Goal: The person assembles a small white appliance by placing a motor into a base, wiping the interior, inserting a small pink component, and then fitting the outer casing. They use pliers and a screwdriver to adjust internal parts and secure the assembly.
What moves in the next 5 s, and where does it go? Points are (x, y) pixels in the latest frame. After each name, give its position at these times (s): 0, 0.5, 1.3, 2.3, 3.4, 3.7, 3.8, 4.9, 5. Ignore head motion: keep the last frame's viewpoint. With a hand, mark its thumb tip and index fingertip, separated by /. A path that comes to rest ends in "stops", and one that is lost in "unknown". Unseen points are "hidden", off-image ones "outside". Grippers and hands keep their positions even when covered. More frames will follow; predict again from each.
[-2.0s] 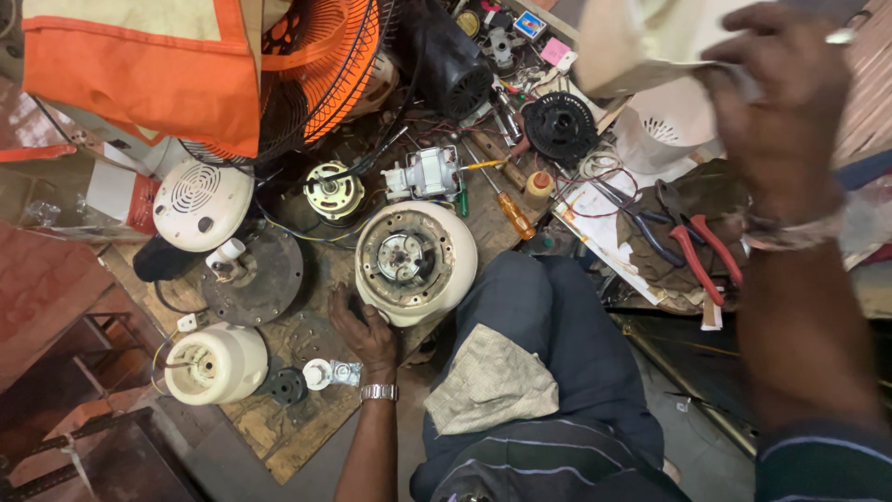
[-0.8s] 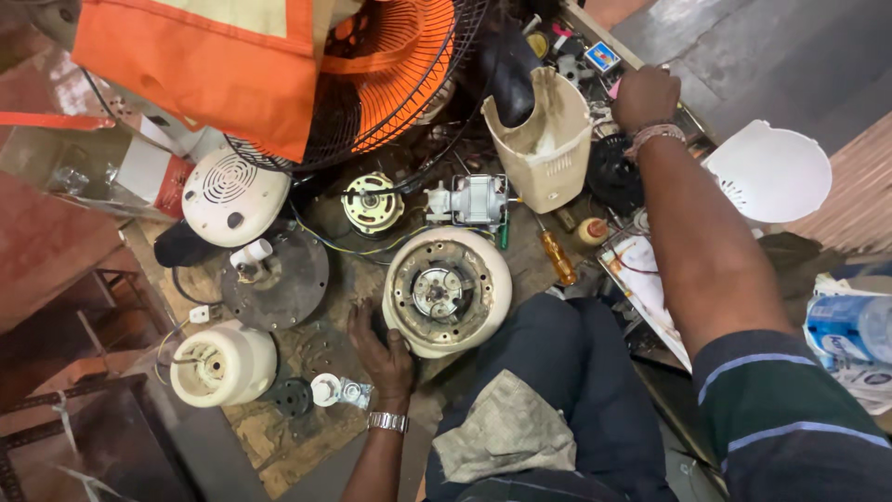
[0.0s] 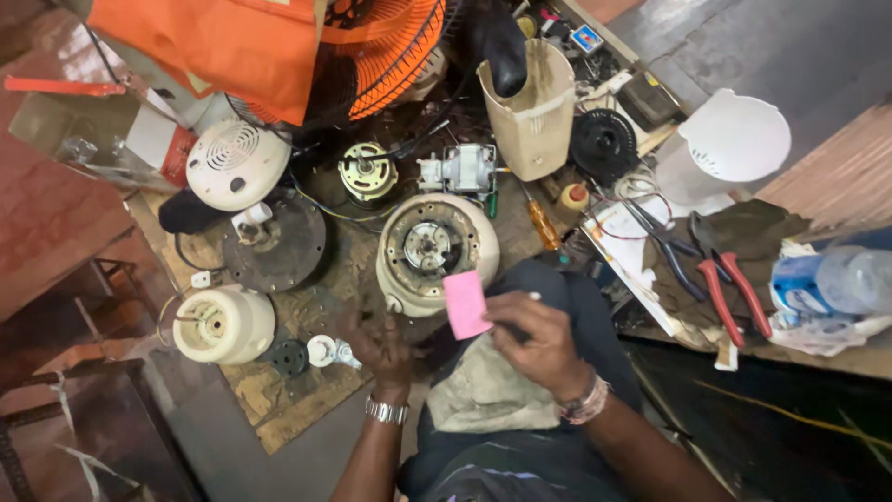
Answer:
small pink paper: (466, 304) (461, 292) (470, 288) (470, 295) (443, 300) (458, 298) (459, 298) (453, 273) (445, 265)
left hand: (394, 313)/(369, 292) (471, 336)/(444, 281) (471, 304)/(461, 289) (463, 297)/(466, 290) (445, 293)/(446, 275) (451, 298)/(455, 280) (455, 300)/(458, 280) (459, 282)/(456, 268) (449, 272)/(449, 263)
right hand: (492, 321)/(489, 311) (491, 302)/(484, 293) (488, 291)/(489, 289) (494, 285)/(481, 272) (461, 304)/(450, 281) (465, 298)/(460, 281) (467, 296)/(464, 278) (464, 264)/(463, 259) (461, 265)/(453, 254)

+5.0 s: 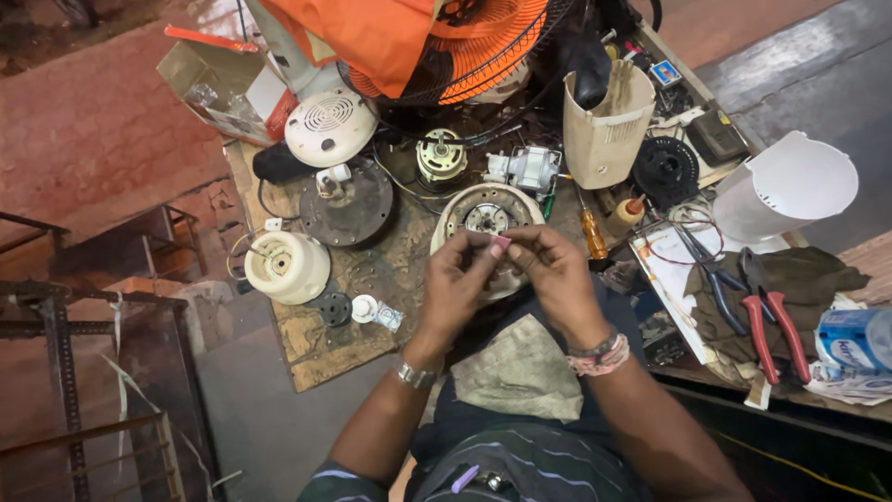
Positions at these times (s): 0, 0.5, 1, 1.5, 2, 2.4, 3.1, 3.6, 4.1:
left hand: (501, 252)/(502, 246) (496, 245)/(503, 242) (491, 248)/(499, 239) (495, 264)/(499, 249) (493, 268)/(491, 256) (504, 272)/(508, 260) (504, 279)/(515, 265) (502, 267)/(509, 263) (502, 269)/(503, 257)
right hand: (512, 249)/(507, 238) (514, 245)/(510, 232) (503, 252)/(505, 241) (507, 265)/(506, 256) (505, 270)/(503, 254) (518, 262)/(520, 253) (509, 281)/(511, 266) (516, 266)/(518, 255) (512, 269)/(506, 246)

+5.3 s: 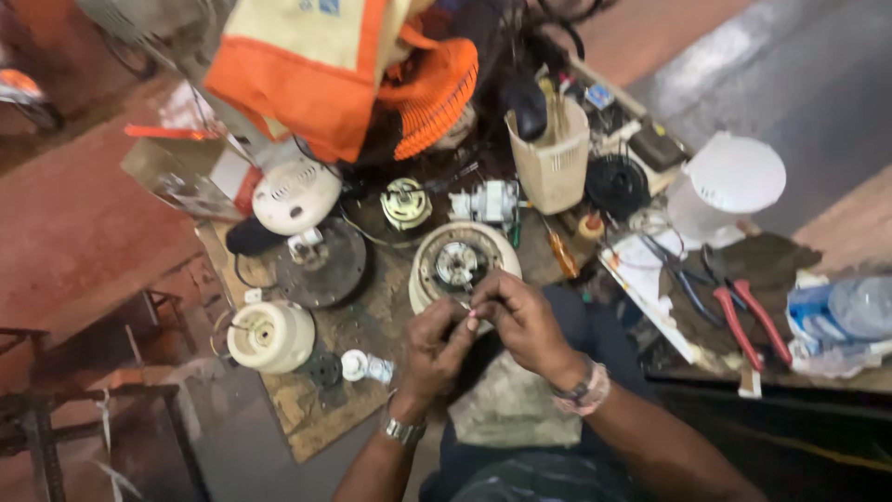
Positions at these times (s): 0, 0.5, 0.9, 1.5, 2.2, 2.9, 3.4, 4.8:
small pink paper: (472, 314) (459, 319) (450, 323) (440, 307) (445, 302) (446, 303) hidden hidden
left hand: (473, 320)/(469, 322) (468, 326)/(466, 323) (449, 330)/(451, 313) (444, 314)/(436, 298) (449, 310)/(439, 296) (455, 302)/(443, 290) (450, 299)/(440, 294) (449, 300)/(415, 258)
right hand: (478, 305)/(477, 305) (476, 317)/(472, 311) (471, 317)/(470, 299) (463, 294)/(447, 249) (460, 277)/(457, 244) (460, 281)/(456, 247) (461, 283)/(454, 247) (467, 296)/(445, 228)

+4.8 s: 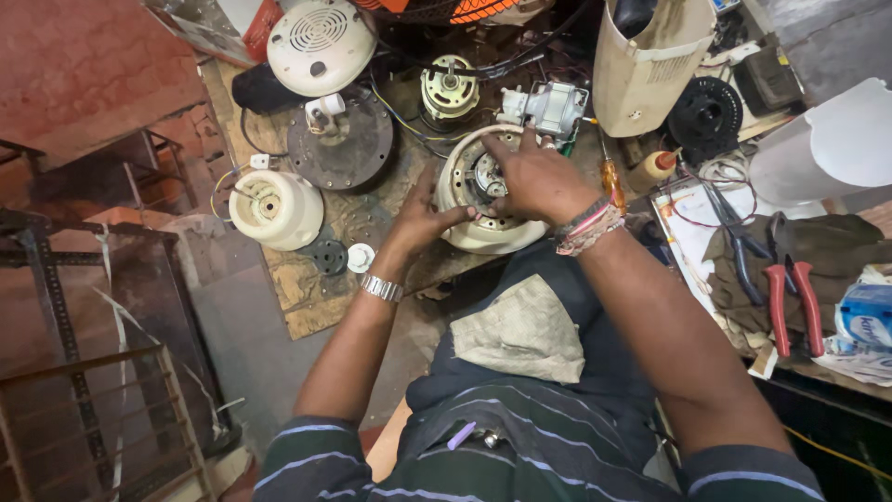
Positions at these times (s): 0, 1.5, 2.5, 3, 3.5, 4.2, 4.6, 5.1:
red-handled pliers: (789, 282) (780, 278) (493, 244) (500, 237) (495, 240) (499, 236) stops
left hand: (474, 212)/(445, 156) (424, 205)/(418, 187) (470, 162)/(463, 127) (468, 162)/(467, 135) (466, 164)/(466, 136) (456, 161)/(457, 136) (452, 164)/(452, 139) (447, 169)/(449, 145)
right hand: (497, 212)/(490, 128) (755, 318)/(787, 294) (531, 274)/(523, 228) (537, 267)/(525, 223) (535, 266)/(522, 223) (536, 263)/(521, 219) stops

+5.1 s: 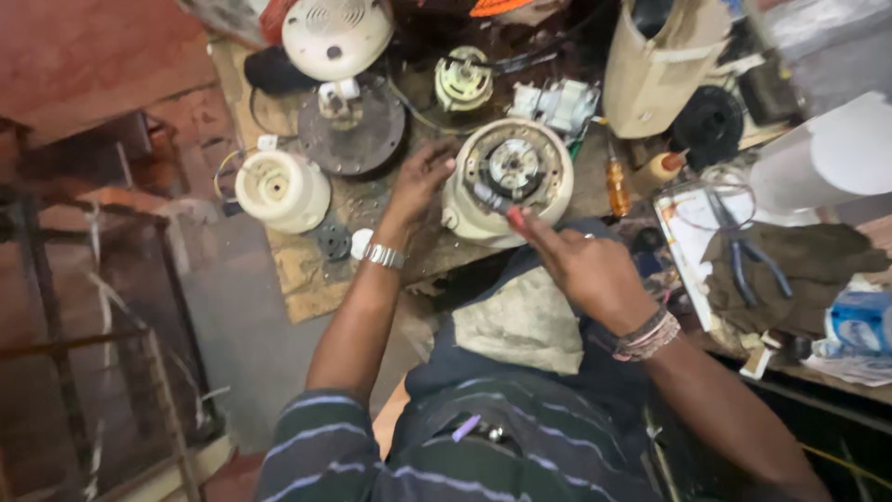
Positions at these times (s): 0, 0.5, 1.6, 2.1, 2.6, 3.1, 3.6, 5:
red-handled pliers: (513, 215) (587, 258) (552, 253) (515, 208) (517, 217) (630, 261) (794, 250) (790, 253)
left hand: (456, 161)/(458, 138) (513, 204)/(490, 145) (460, 163)/(458, 132) (439, 189)/(436, 172) (436, 172)/(433, 157) (531, 193)/(516, 138) (530, 195)/(517, 143) (520, 195)/(508, 137)
right hand: (544, 252)/(530, 211) (607, 283)/(609, 248) (575, 283)/(576, 243) (545, 249)/(530, 207) (551, 254)/(530, 207) (647, 281)/(647, 251) (794, 274)/(809, 253) (767, 231)/(811, 201)

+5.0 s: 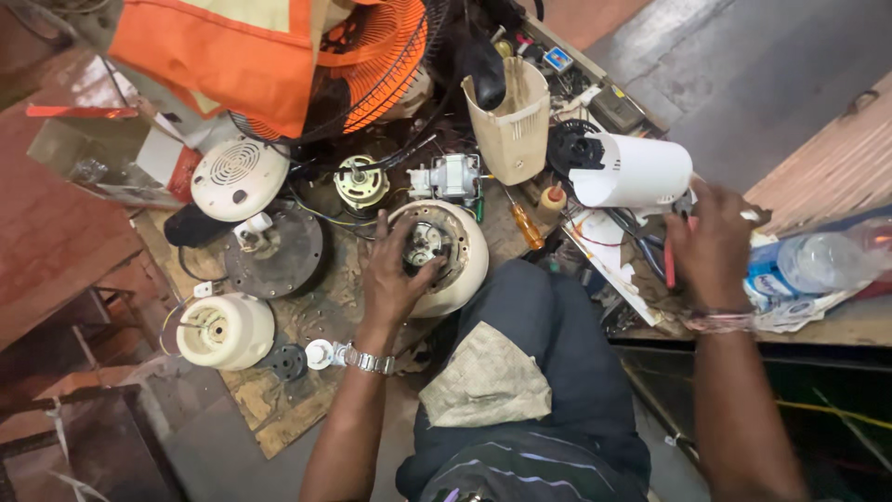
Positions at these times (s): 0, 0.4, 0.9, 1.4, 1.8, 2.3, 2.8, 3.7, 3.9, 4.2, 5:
white vented plastic casing: (631, 172) (628, 170) (665, 153) stops
round cream plastic cover: hidden hidden (226, 329) (230, 327) (203, 311) (361, 213) (381, 206) (339, 207) (334, 208) (329, 208) (343, 206)
left hand: (443, 263)/(413, 217) (409, 273)/(359, 231) (234, 322)/(181, 316) (264, 332)/(228, 332) (238, 322)/(199, 329) (300, 217)/(334, 218) (371, 230)/(350, 225) (265, 210)/(302, 186) (262, 212)/(295, 189) (255, 210)/(290, 187) (272, 204)/(304, 186)
right hand: (665, 220)/(686, 185) (610, 200)/(610, 185) (668, 192)/(681, 166) (655, 224)/(684, 187) (528, 299)/(529, 265) (486, 308)/(479, 302) stops

